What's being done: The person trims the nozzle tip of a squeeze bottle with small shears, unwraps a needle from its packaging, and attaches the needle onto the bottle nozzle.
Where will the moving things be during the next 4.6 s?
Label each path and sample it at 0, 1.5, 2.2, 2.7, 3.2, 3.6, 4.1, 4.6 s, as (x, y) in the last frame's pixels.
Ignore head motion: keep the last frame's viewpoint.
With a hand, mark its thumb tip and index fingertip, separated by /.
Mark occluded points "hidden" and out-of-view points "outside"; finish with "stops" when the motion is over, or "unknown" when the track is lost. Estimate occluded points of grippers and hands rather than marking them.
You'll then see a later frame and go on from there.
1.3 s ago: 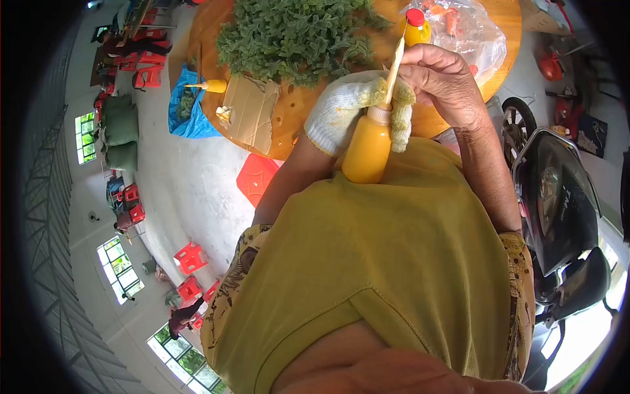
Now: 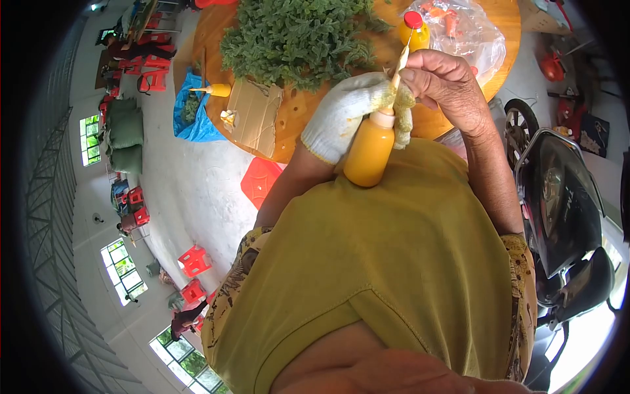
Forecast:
yellow squeeze bottle with long nozzle: (371, 147) (371, 143) (398, 70) (398, 63) (400, 60) (395, 56) (399, 55) (402, 54)
left hand: (387, 84)/(403, 101) (396, 101)/(404, 103) (394, 86)/(383, 80) (392, 80)/(382, 73) (393, 81)/(382, 73) (389, 79)/(380, 58) (391, 78)/(378, 75) (389, 82)/(384, 60)
right hand: (404, 71)/(394, 71) (420, 68)/(408, 67) (407, 64)/(401, 70) (410, 59)/(401, 62) (407, 55)/(405, 66) (402, 60)/(396, 65) (398, 61)/(395, 66) (408, 56)/(402, 64)

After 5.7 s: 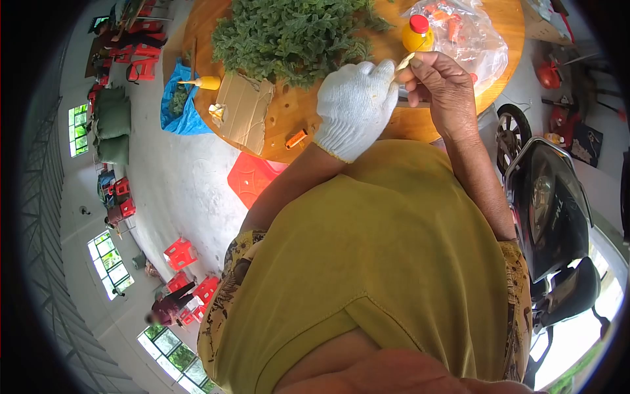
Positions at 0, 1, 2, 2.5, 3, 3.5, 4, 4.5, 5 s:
yellow squeeze bottle with long nozzle: (403, 65) (401, 69) (344, 129) (350, 135) (360, 128) (362, 121) (322, 126) (273, 185) (288, 209)
small black shears: hidden hidden hidden hidden (464, 2) (457, 6) (482, 61) (376, 186) (314, 173)
clear plastic bag with orange items: (470, 41) (470, 41) (470, 41) (459, 40) (466, 64) stops
left hand: (391, 88)/(384, 76) (386, 87)/(384, 72) (338, 105)/(344, 99) (340, 110)/(340, 108) (350, 103)/(348, 102) (355, 93)/(350, 96) (313, 91)/(325, 87) (269, 151)/(283, 149) (284, 167)/(308, 165)
right hand: (416, 59)/(408, 61) (418, 59)/(413, 60) (476, 94)/(483, 83) (483, 34)/(484, 34) (492, 18)/(502, 30) (452, 7)/(459, 5) (501, 61)/(500, 55) (392, 192)/(387, 178) (332, 158)/(340, 175)

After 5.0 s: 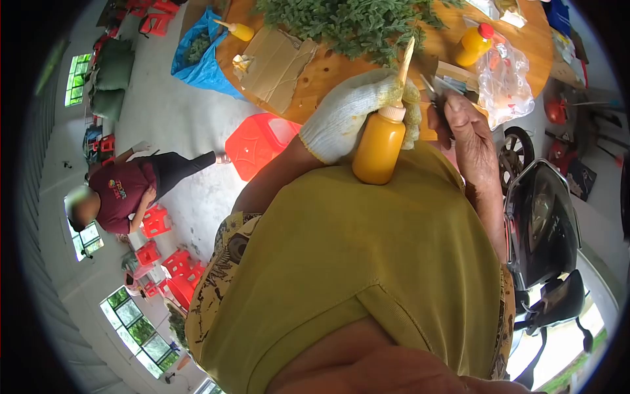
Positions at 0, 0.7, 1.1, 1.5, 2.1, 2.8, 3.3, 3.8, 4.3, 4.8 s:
yellow squeeze bottle with long nozzle: (380, 142) (408, 132) (408, 134) (438, 76) (436, 69) (406, 120) (399, 114) (397, 121) stops
small black shears: (437, 102) (472, 90) (465, 89) (462, 89) (458, 78) (454, 78) (459, 80) (448, 77) stops
left hand: (400, 90)/(415, 99) (441, 89)/(437, 91) (438, 92)/(429, 86) (437, 92)/(427, 83) (435, 86)/(425, 77) (433, 87)/(423, 87) (426, 69)/(428, 73) (430, 79)/(429, 72) stops
right hand: (454, 96)/(436, 122) (471, 102)/(466, 87) (465, 102)/(458, 92) (463, 101)/(456, 91) (457, 89)/(454, 86) (458, 91)/(455, 90) (454, 89)/(454, 81) (443, 87)/(442, 83) (446, 87)/(444, 84) (448, 89)/(445, 85)

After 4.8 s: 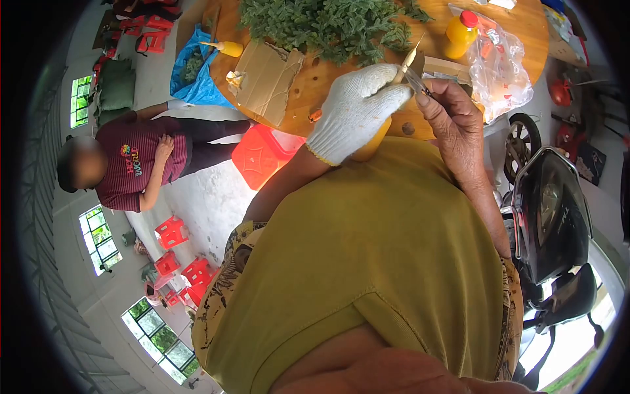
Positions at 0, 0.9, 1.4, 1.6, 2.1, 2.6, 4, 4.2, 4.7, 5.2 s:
yellow squeeze bottle with long nozzle: (375, 138) (364, 136) (388, 67) (389, 67) (395, 61) (384, 63) (385, 64) (386, 65) stops
small black shears: (419, 86) (412, 83) (407, 83) (407, 82) (401, 77) (402, 80) (402, 83) stops
left hand: (401, 92)/(403, 82) (389, 88)/(386, 82) (391, 88)/(386, 82) (390, 89)/(384, 83) (388, 87)/(383, 79) (382, 83)/(381, 75) (382, 86)/(379, 79) (385, 87)/(382, 78) (387, 87)/(381, 83) (386, 90)/(386, 82)
right hand: (421, 96)/(419, 91) (408, 95)/(413, 87) (405, 95)/(410, 86) (405, 95)/(410, 87) (402, 87)/(406, 82) (399, 94)/(406, 85) (397, 93)/(407, 88) (399, 95)/(407, 88) stops

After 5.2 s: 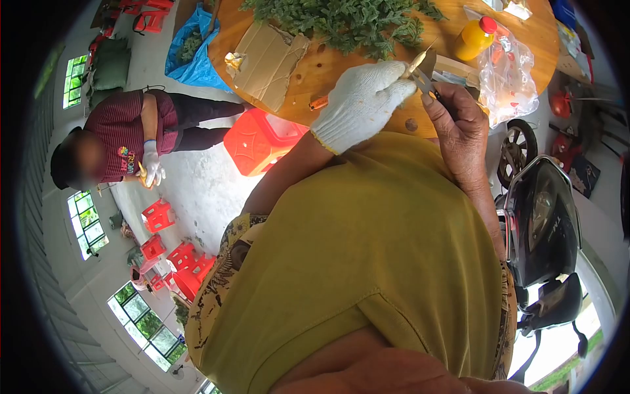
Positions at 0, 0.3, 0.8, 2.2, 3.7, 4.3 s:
yellow squeeze bottle with long nozzle: (414, 64) (366, 133) (366, 136) (373, 75) (386, 73) (402, 74)
small black shears: (427, 86) (426, 90) (422, 93) (403, 100) hidden (378, 106)
left hand: (408, 88)/(407, 78) (405, 91)/(405, 99) (408, 96)/(410, 105) (377, 94)/(370, 81) (381, 99)/(376, 79) (394, 103)/(388, 83)
right hand: (424, 97)/(430, 90) (426, 100)/(432, 92) (426, 101)/(429, 93) (408, 97)/(410, 91) (392, 79)/(391, 78) (403, 83)/(406, 85)

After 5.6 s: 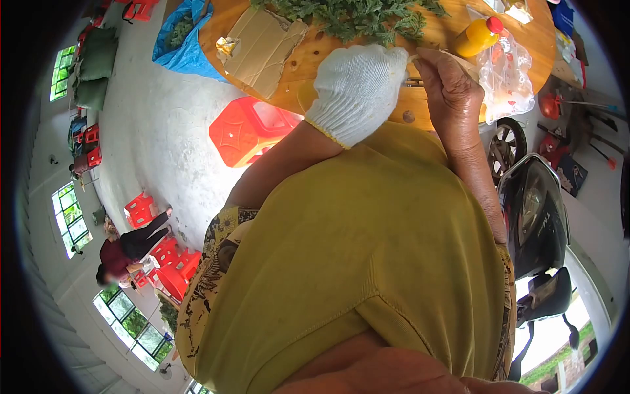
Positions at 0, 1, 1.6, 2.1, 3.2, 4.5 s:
yellow squeeze bottle with long nozzle: (409, 59) (400, 48) (411, 46) (422, 50) (423, 52) (420, 60)
left hand: (388, 74)/(388, 68) (393, 67)/(379, 65) (386, 74)/(384, 61) (412, 75)/(400, 68) (414, 70)/(401, 68) (412, 83)/(405, 68)
right hand: (419, 63)/(424, 52) (412, 60)/(413, 60) (411, 57)/(417, 56) (426, 57)/(429, 56) (429, 56)/(424, 57) (422, 65)/(427, 72)

